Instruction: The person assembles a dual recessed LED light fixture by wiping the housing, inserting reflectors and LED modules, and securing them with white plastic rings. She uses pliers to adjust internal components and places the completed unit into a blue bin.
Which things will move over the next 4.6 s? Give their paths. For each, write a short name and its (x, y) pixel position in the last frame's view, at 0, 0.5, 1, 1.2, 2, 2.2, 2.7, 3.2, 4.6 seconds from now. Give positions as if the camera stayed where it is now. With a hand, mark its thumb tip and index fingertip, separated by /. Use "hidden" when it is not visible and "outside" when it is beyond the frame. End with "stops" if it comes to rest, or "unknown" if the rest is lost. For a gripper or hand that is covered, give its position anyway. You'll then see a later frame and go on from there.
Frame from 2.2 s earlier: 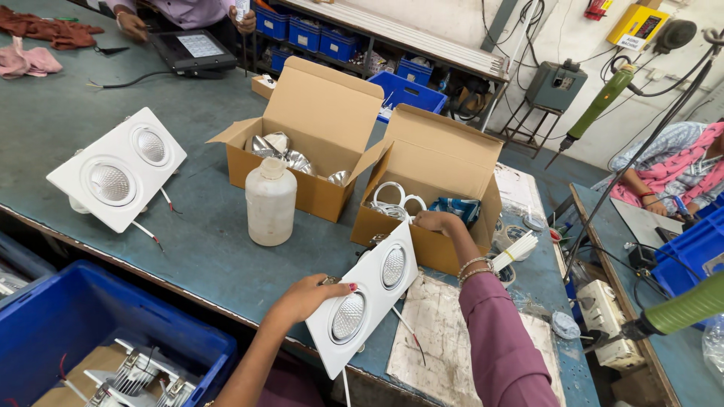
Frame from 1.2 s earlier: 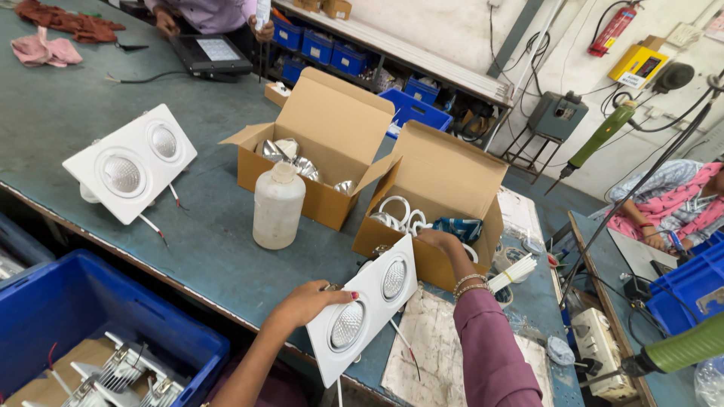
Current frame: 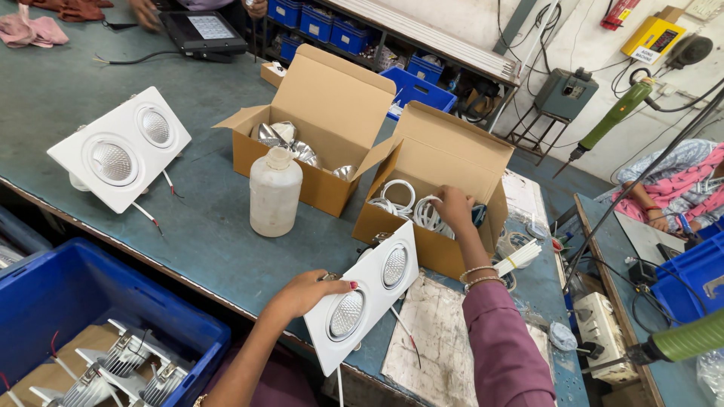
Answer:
white plastic ring: (431, 213) (456, 262) (440, 340) (440, 341) (365, 319) (361, 320) (352, 317) stops
left hand: (350, 287)/(334, 294) (349, 287)/(336, 296) (349, 289)/(330, 296) (349, 289)/(331, 295) (349, 289)/(333, 295) (348, 288)/(332, 294) (347, 288)/(334, 294) (345, 301)/(340, 266) (339, 287)/(333, 278)
right hand: (427, 199)/(433, 194) (458, 252)/(461, 253) (433, 365)/(432, 318) (438, 372)/(431, 316) (348, 341)/(380, 290) (342, 341)/(379, 292) (335, 339)/(375, 293) (334, 340)/(372, 292) (332, 340)/(365, 293)

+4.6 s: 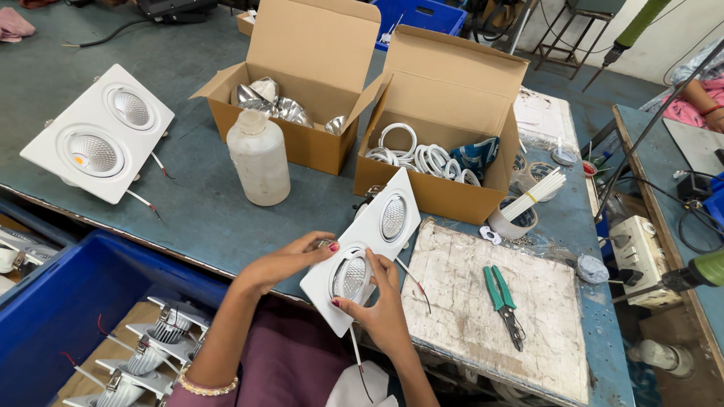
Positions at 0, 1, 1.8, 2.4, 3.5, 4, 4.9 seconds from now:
white plastic ring: (352, 278) (350, 276) (349, 274) (347, 271) (348, 268) (342, 266) (339, 269)
left hand: (335, 248)/(334, 238) (346, 250)/(328, 256) (342, 249)/(329, 255) (338, 273)/(337, 220) (340, 257)/(334, 227) (348, 246)/(324, 208) (332, 242)/(324, 246)
right hand: (334, 302)/(366, 250) (335, 307)/(365, 247) (329, 303)/(364, 247) (326, 299)/(359, 244) (325, 293)/(357, 242) (321, 292)/(356, 242) (324, 299)/(354, 241)

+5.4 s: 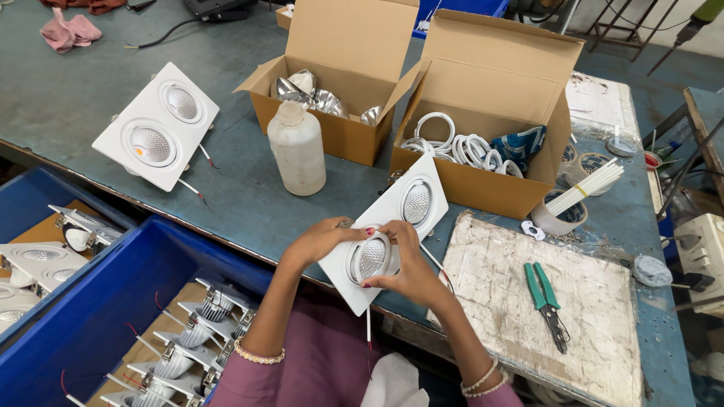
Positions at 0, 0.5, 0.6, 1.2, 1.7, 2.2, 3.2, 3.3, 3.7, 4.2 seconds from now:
white plastic ring: (370, 258) (368, 261) (366, 263) (369, 264) (366, 266) (370, 263) (366, 267) (366, 265) (376, 268) (389, 285)
left hand: (365, 234)/(360, 237) (363, 233)/(357, 235) (364, 233)/(356, 236) (366, 230)/(357, 236) (365, 231)/(354, 236) (364, 233)/(364, 233) (363, 237)/(356, 231) (361, 238)/(352, 226) (365, 236)/(348, 227) (367, 235)/(353, 237)
right hand: (361, 288)/(380, 231) (360, 287)/(374, 228) (360, 290)/(371, 229) (363, 288)/(374, 235) (362, 286)/(374, 238) (364, 282)/(383, 236) (355, 287)/(384, 240) (355, 284)/(382, 241) (362, 271)/(387, 249) (397, 274)/(387, 280)

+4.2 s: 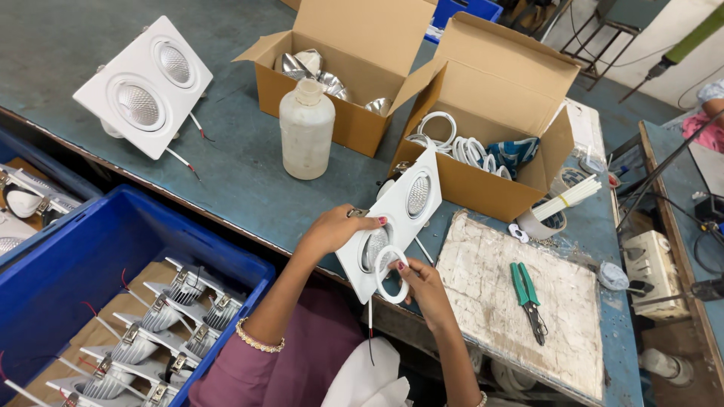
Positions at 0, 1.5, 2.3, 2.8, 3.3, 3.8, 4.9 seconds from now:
white plastic ring: (391, 275) (483, 276) (483, 276) (483, 276) (483, 276) (469, 271) (473, 282)
right hand: (400, 265)/(388, 270) (367, 277)/(393, 231) (369, 275)/(386, 235) (367, 266)/(393, 229) (368, 263)/(395, 236) (435, 280)/(471, 253) (455, 302)/(476, 257)

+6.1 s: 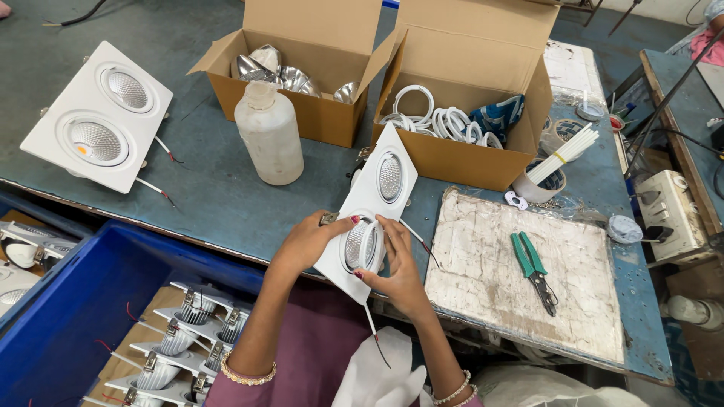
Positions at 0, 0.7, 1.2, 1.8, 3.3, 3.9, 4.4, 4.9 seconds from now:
left hand: (353, 221)/(339, 228) (354, 220)/(339, 228) (353, 222)/(340, 229) (352, 221)/(339, 226) (337, 224)/(337, 204) (340, 218)/(343, 191) (336, 199)/(343, 218) (337, 199)/(338, 227)
right hand: (355, 277)/(377, 215) (350, 272)/(374, 213) (349, 271)/(372, 214) (349, 271)/(369, 214) (358, 257)/(329, 211) (353, 268)/(331, 207) (367, 251)/(351, 209) (395, 231)/(419, 182)

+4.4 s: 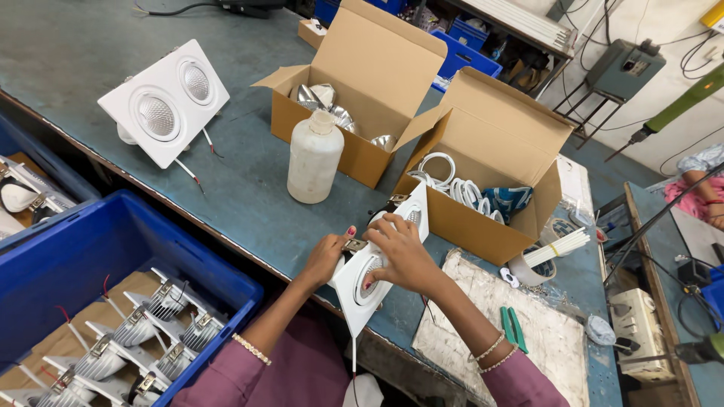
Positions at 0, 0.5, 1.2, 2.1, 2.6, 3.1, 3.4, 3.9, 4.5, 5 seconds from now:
white dual LED light fixture: (388, 251) (387, 254) (398, 263) (403, 261) stops
green-handled pliers: hidden hidden (515, 361) (443, 371) (558, 386) (442, 359) (434, 361) (522, 360) (526, 362) (482, 342)
left hand: (351, 230)/(349, 250) (353, 230)/(343, 256) (367, 262)/(376, 278) (377, 269)/(378, 285) (377, 268)/(378, 285) (376, 268)/(379, 279) (375, 268)/(377, 282) (375, 268)/(378, 281) (373, 269)/(377, 281) (395, 286)/(375, 257)
right hand: (369, 284)/(366, 242) (398, 274)/(432, 235) (510, 379)/(524, 380) (437, 384)/(421, 393) (547, 376)/(534, 377) (440, 377)/(427, 383) (427, 378)/(418, 386) (504, 356)/(493, 355) (504, 354)/(492, 356) (473, 343)/(457, 345)

